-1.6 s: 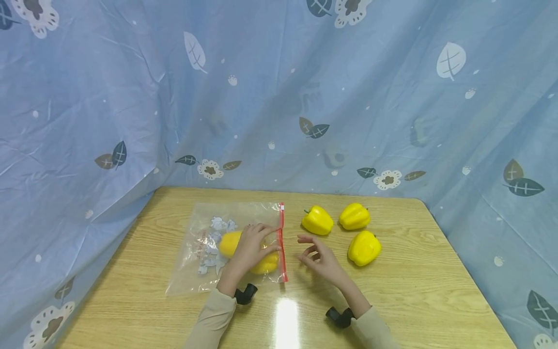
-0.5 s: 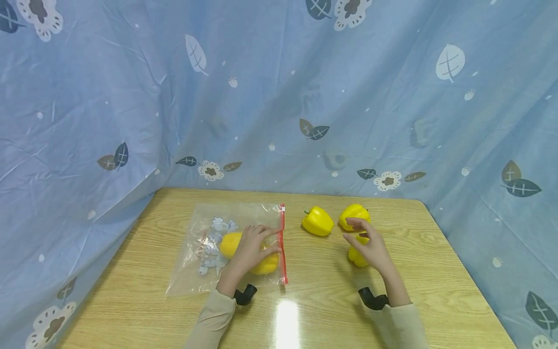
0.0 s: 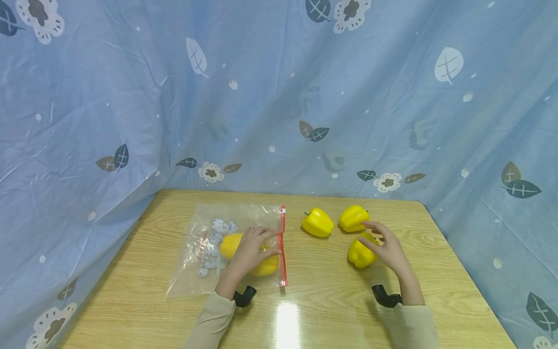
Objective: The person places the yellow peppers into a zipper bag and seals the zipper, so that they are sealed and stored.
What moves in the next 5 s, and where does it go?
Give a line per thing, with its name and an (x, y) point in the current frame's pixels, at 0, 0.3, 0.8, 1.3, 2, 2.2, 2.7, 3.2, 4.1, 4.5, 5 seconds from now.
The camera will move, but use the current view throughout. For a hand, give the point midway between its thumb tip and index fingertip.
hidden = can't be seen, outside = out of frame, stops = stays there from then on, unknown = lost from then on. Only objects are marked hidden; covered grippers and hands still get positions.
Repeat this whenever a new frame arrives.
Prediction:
yellow bell pepper: (364, 251) (364, 251) (365, 251) (364, 251) (355, 247) (350, 245) (336, 241) (320, 244) (293, 243) (286, 239) (280, 238)
right hand: (364, 232) (367, 235) (366, 240) (367, 239) (361, 238) (357, 237) (343, 235) (327, 239) (300, 236) (293, 232) (288, 232)

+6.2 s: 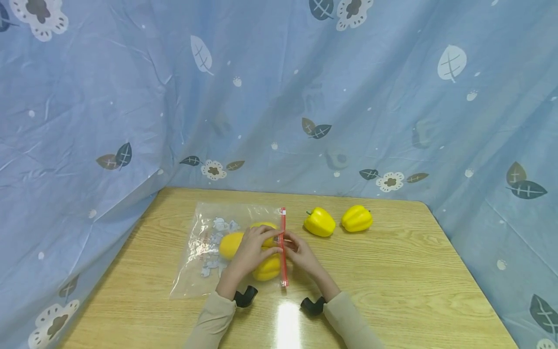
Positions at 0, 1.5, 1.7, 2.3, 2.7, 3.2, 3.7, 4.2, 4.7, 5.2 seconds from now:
yellow bell pepper: (264, 233) (258, 222) stops
yellow bell pepper: (319, 222) (319, 222) (319, 222) (318, 221) (317, 220) (315, 220) (312, 225) (305, 238) (297, 240) (291, 239)
right hand: (281, 240) (317, 222) (325, 220) (327, 223) (325, 221) (324, 221) (321, 225) (314, 237) (304, 239) (297, 237)

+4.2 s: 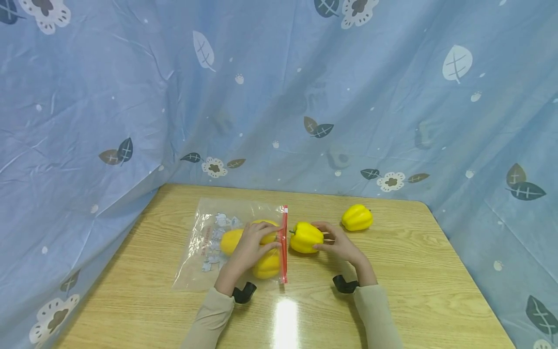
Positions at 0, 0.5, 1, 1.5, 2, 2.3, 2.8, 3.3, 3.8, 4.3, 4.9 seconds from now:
yellow bell pepper: (306, 238) (298, 240) (292, 238) (284, 235) (281, 234) (276, 233) (268, 231) stops
right hand: (315, 237) (305, 238) (298, 236) (294, 235) (292, 236) (290, 237) (289, 233) (286, 233) (293, 231) (319, 222) (350, 215)

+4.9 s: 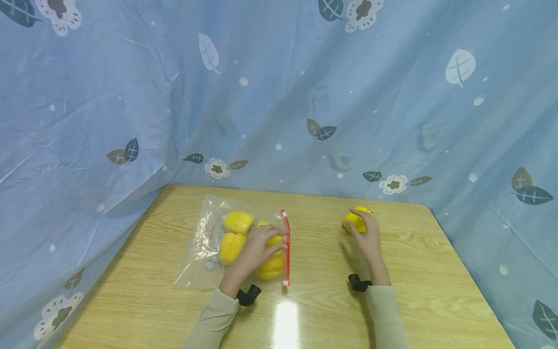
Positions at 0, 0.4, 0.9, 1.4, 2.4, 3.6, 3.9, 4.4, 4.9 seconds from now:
yellow bell pepper: (358, 219) (358, 220) (359, 221) (355, 221) (344, 227) (313, 246) (305, 252) (298, 254) (290, 251)
right hand: (352, 217) (366, 217) (369, 211) (362, 217) (352, 223) (319, 243) (310, 248) (304, 250) (298, 247)

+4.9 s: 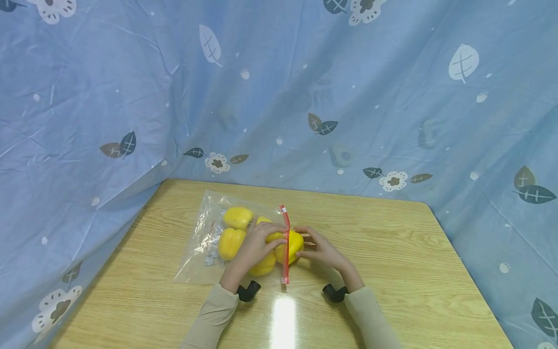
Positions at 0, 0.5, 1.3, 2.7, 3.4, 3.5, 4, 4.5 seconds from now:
yellow bell pepper: (289, 247) (288, 246) (280, 248) (269, 251) stops
left hand: (288, 237) (288, 237) (289, 238) (290, 238) (292, 237) (292, 237) (284, 227) (280, 214)
right hand: (298, 243) (300, 242) (292, 245) (288, 245) (288, 243) (291, 241) (295, 224) (287, 213)

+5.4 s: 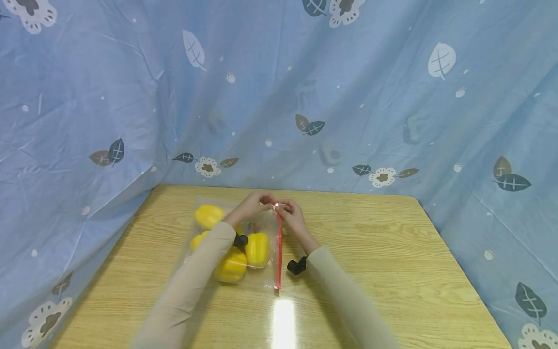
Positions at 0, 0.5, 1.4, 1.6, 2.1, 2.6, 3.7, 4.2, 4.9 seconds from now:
right hand: (277, 205) (278, 205) (278, 211) (277, 213) (276, 218) (275, 222) (276, 223) (275, 231) (276, 241)

